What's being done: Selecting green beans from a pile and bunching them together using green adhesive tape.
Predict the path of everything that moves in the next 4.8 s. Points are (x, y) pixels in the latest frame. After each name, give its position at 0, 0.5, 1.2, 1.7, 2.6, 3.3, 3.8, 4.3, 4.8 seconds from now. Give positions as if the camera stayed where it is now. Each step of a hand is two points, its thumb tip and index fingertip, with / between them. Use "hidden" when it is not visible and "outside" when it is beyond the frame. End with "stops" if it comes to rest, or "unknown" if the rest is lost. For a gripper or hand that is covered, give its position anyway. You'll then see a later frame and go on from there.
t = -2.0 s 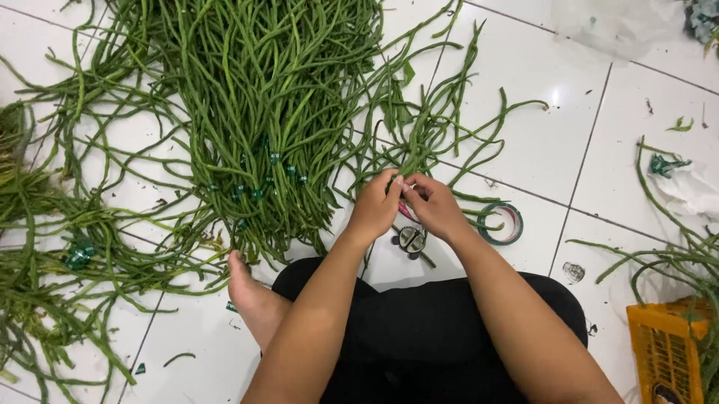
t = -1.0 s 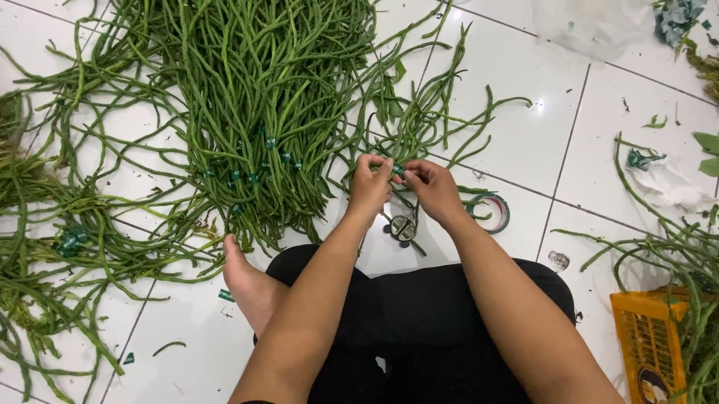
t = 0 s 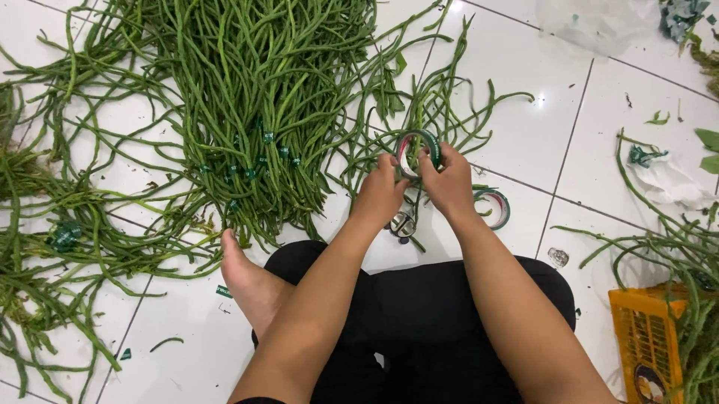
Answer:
green tape roll: (418, 154) (421, 155) (414, 171) (396, 177) (396, 190) (382, 209) (377, 203) (368, 198) (375, 191)
small metal scissors: (401, 224) (401, 224) (401, 224) (401, 224) (401, 224) (401, 224) (397, 234) (406, 234) (439, 216)
taped bunch of green beans: (413, 140) (410, 136) (410, 133) (410, 136) (412, 144) (400, 152) (396, 149) (391, 147) (389, 147)
left hand: (402, 180)/(392, 166) (395, 164)/(400, 161) (398, 149)/(392, 153) (396, 159)/(390, 154) (395, 167)/(391, 153) (376, 174)/(372, 162) (370, 172)/(368, 161) (368, 170)/(366, 157) (371, 164)/(368, 153)
right hand: (425, 151)/(422, 150) (428, 153)/(429, 151) (401, 181)/(410, 184) (403, 173)/(400, 179) (404, 180)/(403, 173) (407, 214)/(416, 219) (403, 230)/(409, 223) (416, 230)/(421, 235) (450, 216)/(453, 209)

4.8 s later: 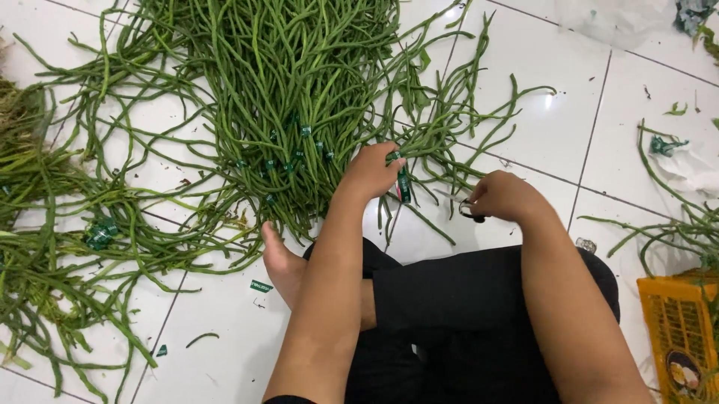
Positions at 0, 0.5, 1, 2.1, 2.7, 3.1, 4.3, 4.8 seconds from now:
green tape roll: (403, 186) (407, 191) (410, 203) stops
small metal scissors: (469, 209) (457, 186) (448, 178) stops
taped bunch of green beans: (418, 143) (425, 147) (429, 160) stops
left hand: (401, 159)/(395, 150) (407, 163)/(402, 154) (413, 175)/(411, 165) (411, 190)/(412, 170) stops
right hand: (474, 211)/(475, 204) (458, 199)/(459, 186) (457, 191)/(454, 183) (454, 188)/(451, 182) stops

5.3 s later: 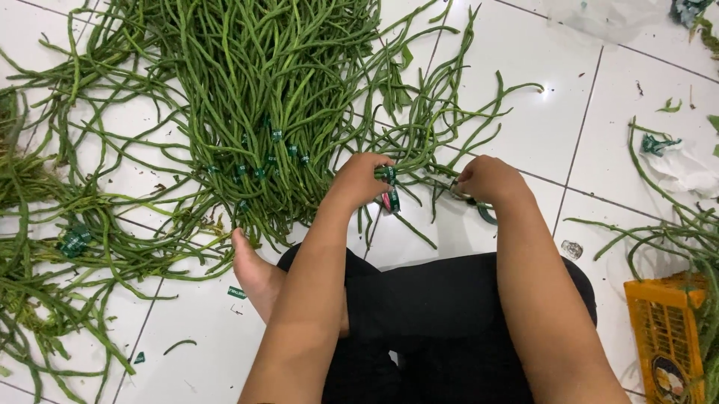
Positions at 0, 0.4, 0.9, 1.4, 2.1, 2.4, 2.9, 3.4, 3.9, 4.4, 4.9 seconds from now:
green tape roll: (391, 200) (390, 195) (410, 193) (411, 191) (400, 172) (405, 178) (416, 183) (441, 201) (450, 202) (474, 220) (509, 235)
taped bunch of green beans: (412, 163) (412, 159) (411, 140) (410, 138) (374, 111) (352, 98) (345, 203) outside hidden hidden hidden
left hand: (389, 189)/(392, 167) (390, 186)/(393, 162) (397, 169)/(392, 144) (395, 167)/(390, 143) (355, 121)/(372, 133) (354, 127)/(368, 130) (355, 210)/(360, 224) outside (302, 236)/(269, 219) (331, 322)/(259, 318) (330, 361)/(274, 397)
right hand: (462, 188)/(461, 183) (430, 187)/(429, 176) (402, 177)/(403, 164) (407, 167)/(402, 167) (411, 169)/(403, 171) (414, 171)/(406, 171) (418, 168)/(410, 169) (431, 175)/(425, 177) (435, 177)/(428, 169) (448, 184)/(439, 174) (481, 184)/(472, 180)

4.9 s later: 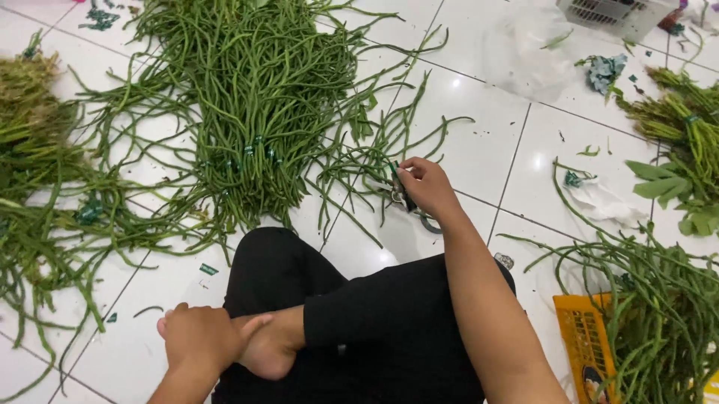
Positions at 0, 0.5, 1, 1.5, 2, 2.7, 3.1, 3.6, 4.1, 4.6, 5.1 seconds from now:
green tape roll: (404, 193) (376, 168) (446, 167) (440, 176) (426, 157) stops
small metal scissors: (393, 194) (393, 194) (393, 194) (393, 194) (394, 176) (412, 155) (398, 134) stops
small bunch of loose green beans: hidden hidden hidden hidden hidden hidden hidden (371, 161) (384, 148) (387, 140) (372, 156)
left hand: (266, 316)/(211, 342) (353, 166)/(343, 172) (346, 178)/(346, 182) (359, 177)/(360, 183) (357, 175)/(353, 177) (350, 185)/(347, 171) (376, 185)/(375, 184) (352, 159)/(346, 133) (362, 156)/(368, 156) (358, 162)/(356, 170) (363, 169)/(368, 172)
right hand: (403, 175)/(399, 174) (378, 169)/(377, 163) (439, 186)/(463, 166) (445, 181)/(454, 173) (402, 196)/(407, 188) (434, 168)/(433, 161) (390, 157)/(397, 175) (388, 164)/(385, 173) (421, 134)/(420, 140) (436, 118)/(430, 122) (440, 145)/(448, 148)

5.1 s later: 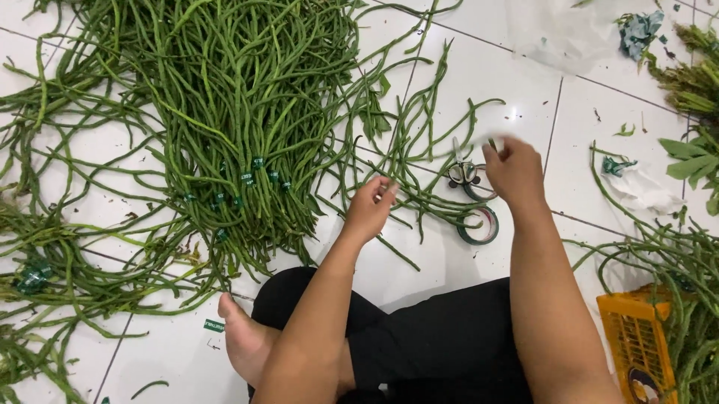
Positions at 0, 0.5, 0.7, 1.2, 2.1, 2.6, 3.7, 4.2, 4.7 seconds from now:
small bunch of loose green beans: (402, 168) (375, 169) (377, 168) (383, 157) (426, 185) (343, 145) (353, 146) (403, 196) (344, 145)
left hand: (394, 188)/(397, 187) (389, 196)/(370, 180) (382, 192)/(370, 177) (376, 175)/(384, 180) (422, 219)/(414, 214) (342, 171)/(353, 175) (351, 163)/(363, 168) (402, 208)/(410, 211) (350, 166)/(358, 170)
right hand: (487, 152)/(494, 153) (425, 209)/(429, 201) (429, 207)/(431, 201) (436, 168)/(434, 168) (425, 153)/(417, 151) (374, 229)/(362, 216) (442, 231)/(445, 233) (513, 181)/(500, 175) (544, 153)/(550, 148)

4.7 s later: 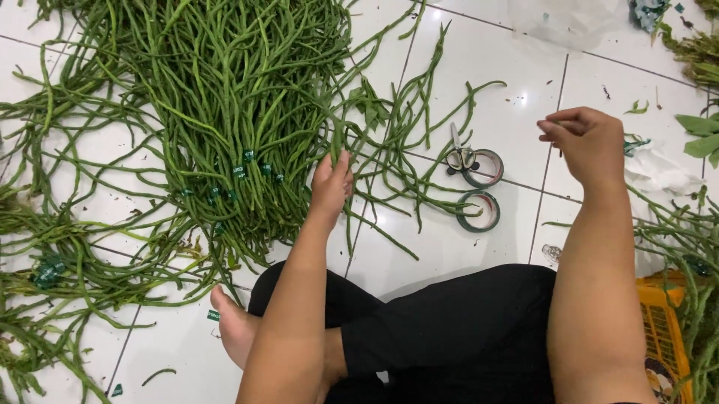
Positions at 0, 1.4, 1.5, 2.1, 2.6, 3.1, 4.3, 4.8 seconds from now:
small bunch of loose green beans: (337, 135) (365, 141) (364, 138) (378, 135) (422, 160) (391, 147) (390, 150) (376, 148)
left hand: (344, 155)/(353, 159) (371, 153)/(378, 155) (375, 153)/(381, 157) (375, 153)/(385, 156) (399, 180)/(400, 198) (391, 169)/(395, 180) (382, 184)/(386, 187) (374, 169)/(372, 183)
right hand: (542, 128)/(549, 122) (363, 200)/(360, 191) (365, 187)/(363, 182) (419, 126)/(413, 129) (490, 89)/(478, 81) (449, 113)/(457, 122) (403, 127)/(414, 132) (397, 199)/(402, 200)

